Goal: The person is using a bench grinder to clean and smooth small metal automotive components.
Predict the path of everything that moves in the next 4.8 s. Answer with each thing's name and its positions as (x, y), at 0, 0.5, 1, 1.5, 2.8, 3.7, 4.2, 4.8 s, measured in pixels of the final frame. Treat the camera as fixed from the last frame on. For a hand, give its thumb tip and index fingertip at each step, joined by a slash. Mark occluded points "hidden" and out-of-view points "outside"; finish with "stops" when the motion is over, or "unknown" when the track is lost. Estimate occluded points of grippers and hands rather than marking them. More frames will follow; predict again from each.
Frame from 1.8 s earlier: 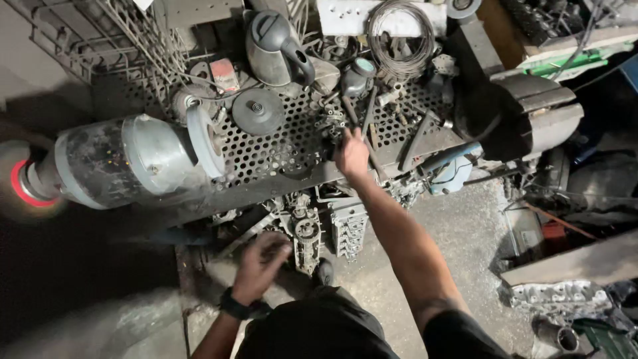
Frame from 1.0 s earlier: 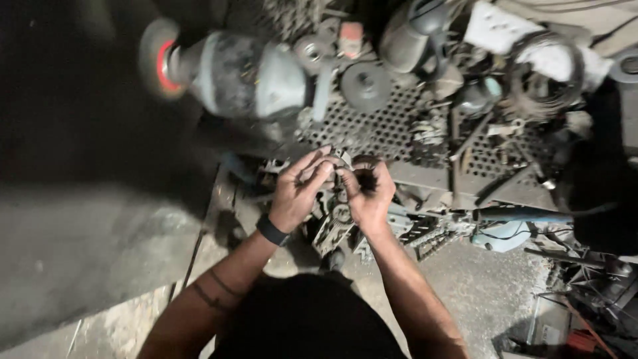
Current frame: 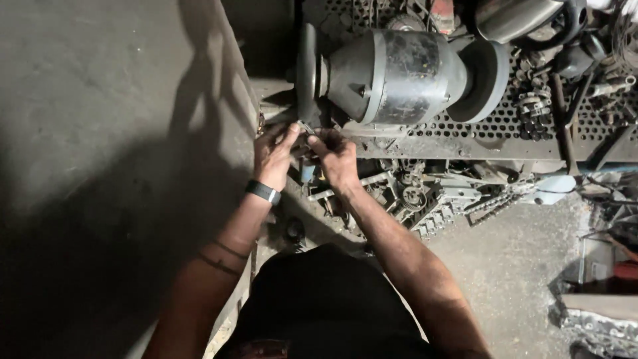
small metal bearing cap: (306, 130) (296, 122) (299, 126) (310, 132) (286, 124) (300, 127) stops
left hand: (293, 125)/(293, 122) (282, 112)/(282, 109) (287, 118)/(289, 118) (300, 129)/(296, 129) (278, 124)/(275, 122) (290, 136)/(301, 138) (290, 141)/(298, 142) (283, 136)/(280, 131)
right hand: (309, 138)/(311, 135) (299, 133)/(300, 132) (301, 134)/(301, 133) (313, 143)/(319, 135) (297, 125)/(299, 126) (296, 131)/(300, 129) (298, 131)/(299, 136) (302, 138)/(300, 141)

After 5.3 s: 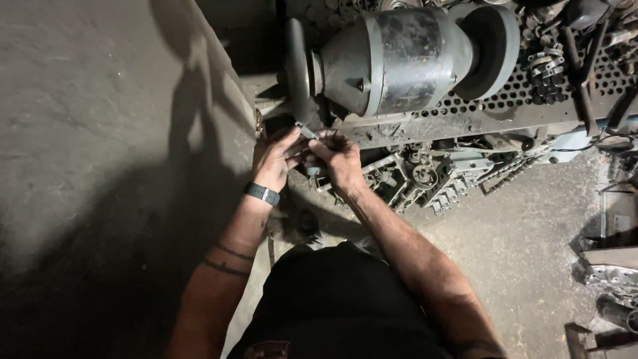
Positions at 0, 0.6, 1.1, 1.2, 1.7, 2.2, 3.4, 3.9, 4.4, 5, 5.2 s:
small metal bearing cap: (306, 131) (291, 122) (307, 129) (308, 128) (303, 130) (305, 130) (304, 136) (306, 139) (310, 130) (411, 149) (480, 114)
left hand: (299, 131)/(296, 131) (283, 120)/(280, 124) (301, 131)/(296, 132) (299, 129)/(295, 130) (296, 130)/(294, 130) (298, 138)/(297, 134) (306, 147)/(306, 142) (298, 142)/(296, 134) (297, 131)/(295, 126) (399, 149)/(398, 137) (469, 139)/(466, 110)
right hand: (311, 142)/(315, 138) (300, 129)/(310, 127) (313, 134)/(320, 128) (314, 137)/(317, 132) (315, 134)/(310, 139) (312, 131)/(311, 129) (305, 146)/(312, 132) (313, 150)/(319, 140) (319, 138)/(323, 134) (416, 163)/(419, 153) (484, 119)/(482, 114)

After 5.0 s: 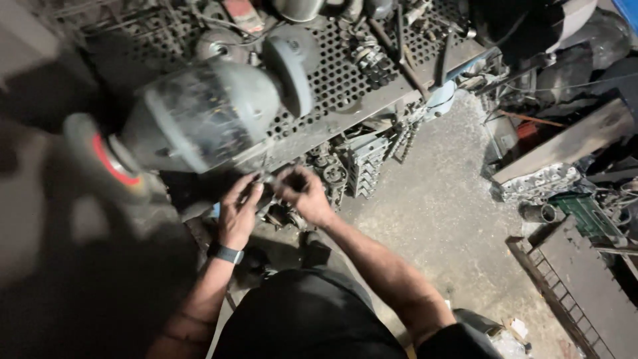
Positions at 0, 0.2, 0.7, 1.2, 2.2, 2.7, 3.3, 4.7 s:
small metal bearing cap: (267, 179) (318, 122) (345, 95) (337, 100) stops
arched metal bearing cap: hidden hidden hidden (356, 40) (244, 187) (165, 213) (159, 210) (163, 201)
left hand: (259, 183)/(256, 171) (303, 155)/(291, 130) (327, 154)/(313, 124) (345, 167)/(345, 154) (238, 203)/(228, 190) (165, 222)/(164, 211) (165, 208)/(163, 200) (163, 215)/(166, 207)
right hand: (278, 189)/(278, 179) (325, 125)/(323, 121) (340, 94)/(345, 93) (359, 52)/(353, 50) (245, 212)/(251, 195) (170, 226)/(173, 218) (143, 224)/(153, 218) (153, 214)/(168, 210)

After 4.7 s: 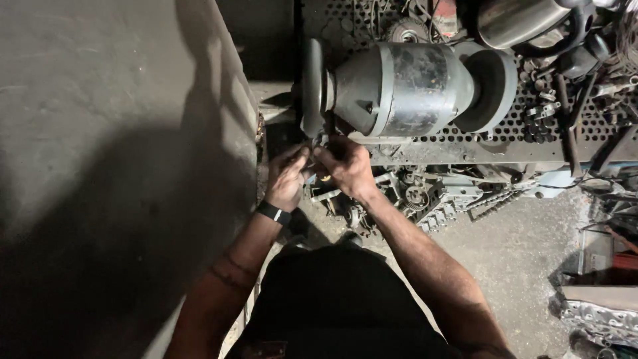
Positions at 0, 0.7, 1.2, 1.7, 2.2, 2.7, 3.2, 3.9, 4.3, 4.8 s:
arched metal bearing cap: (317, 143) (323, 149) (315, 142) (325, 134) (322, 136) (317, 145) (319, 146) (299, 136) (314, 148) (322, 149)
left hand: (304, 153)/(307, 147) (311, 159)/(309, 149) (302, 156)/(301, 147) (310, 144)/(309, 139) (307, 148)/(306, 144) (308, 145)/(303, 144) (319, 150)/(311, 142) (294, 133)/(290, 127) (306, 148)/(300, 141) (307, 149)/(306, 141)
right hand: (315, 149)/(323, 152) (319, 163)/(325, 154) (308, 153)/(319, 147) (314, 143)/(329, 140) (315, 143)/(326, 143) (319, 152)/(322, 149) (331, 150)/(322, 152) (310, 138)/(303, 143) (320, 157)/(314, 153) (324, 153)/(327, 154)

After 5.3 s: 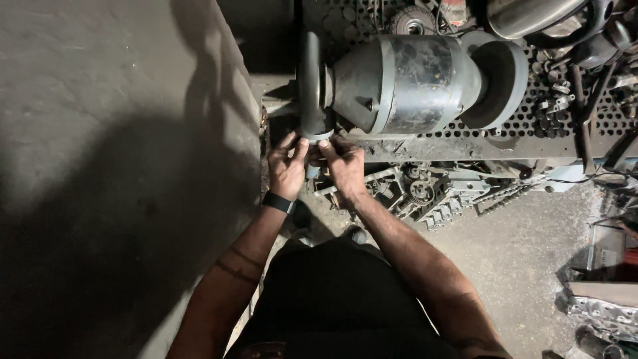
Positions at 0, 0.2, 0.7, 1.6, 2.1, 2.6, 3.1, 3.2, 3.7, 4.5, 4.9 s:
arched metal bearing cap: (317, 137) (311, 135) (296, 153) (307, 141) (304, 138) (306, 137) (307, 138) (304, 135) (292, 133) (307, 137) (309, 141)
left hand: (308, 139)/(304, 130) (297, 141)/(293, 134) (292, 158)/(285, 144) (300, 149)/(296, 139) (300, 151)/(292, 141) (311, 146)/(293, 137) (303, 150)/(295, 142) (300, 145)/(292, 139) (287, 142)/(282, 139) (296, 142)/(288, 144) (292, 145)/(299, 144)
right hand: (319, 140)/(318, 140) (312, 140)/(313, 138) (306, 159)/(309, 157) (304, 143)/(305, 143) (304, 151)/(306, 146) (316, 146)/(316, 143) (318, 151)/(321, 149) (317, 148)/(320, 147) (300, 143)/(306, 143) (311, 140)/(315, 145) (304, 147)/(315, 138)

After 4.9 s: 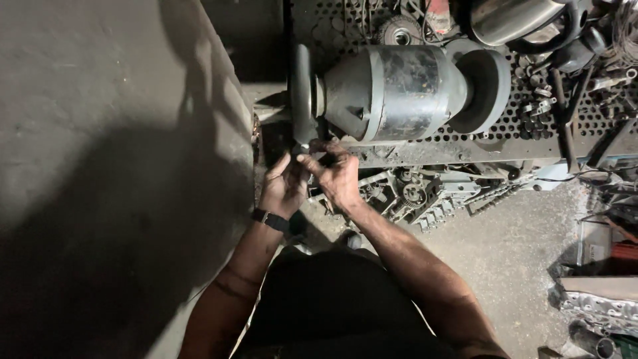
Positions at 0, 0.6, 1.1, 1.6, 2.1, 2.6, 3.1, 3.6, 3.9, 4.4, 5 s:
arched metal bearing cap: (304, 150) (318, 153) (327, 159) (515, 142) (498, 128) stops
arched metal bearing cap: hidden hidden hidden hidden hidden (586, 85) (364, 169) (307, 150) (304, 153) (306, 146) (310, 141)
left hand: (287, 154)/(293, 152) (300, 156)/(303, 150) (323, 166)/(313, 155) (450, 196)/(444, 175) (445, 198)/(444, 182) (467, 184)/(468, 168) (359, 187)/(350, 165) (304, 155)/(295, 146) (304, 147)/(295, 143) (299, 155)/(296, 148) (297, 154)/(297, 147)
right hand: (300, 157)/(310, 148) (316, 165)/(328, 150) (334, 183)/(346, 166) (504, 136)/(516, 137) (545, 92)/(551, 79) (570, 92)/(586, 83) (364, 183)/(366, 171) (309, 158)/(311, 153) (306, 148)/(309, 147) (302, 158)/(311, 152) (305, 152)/(319, 145)

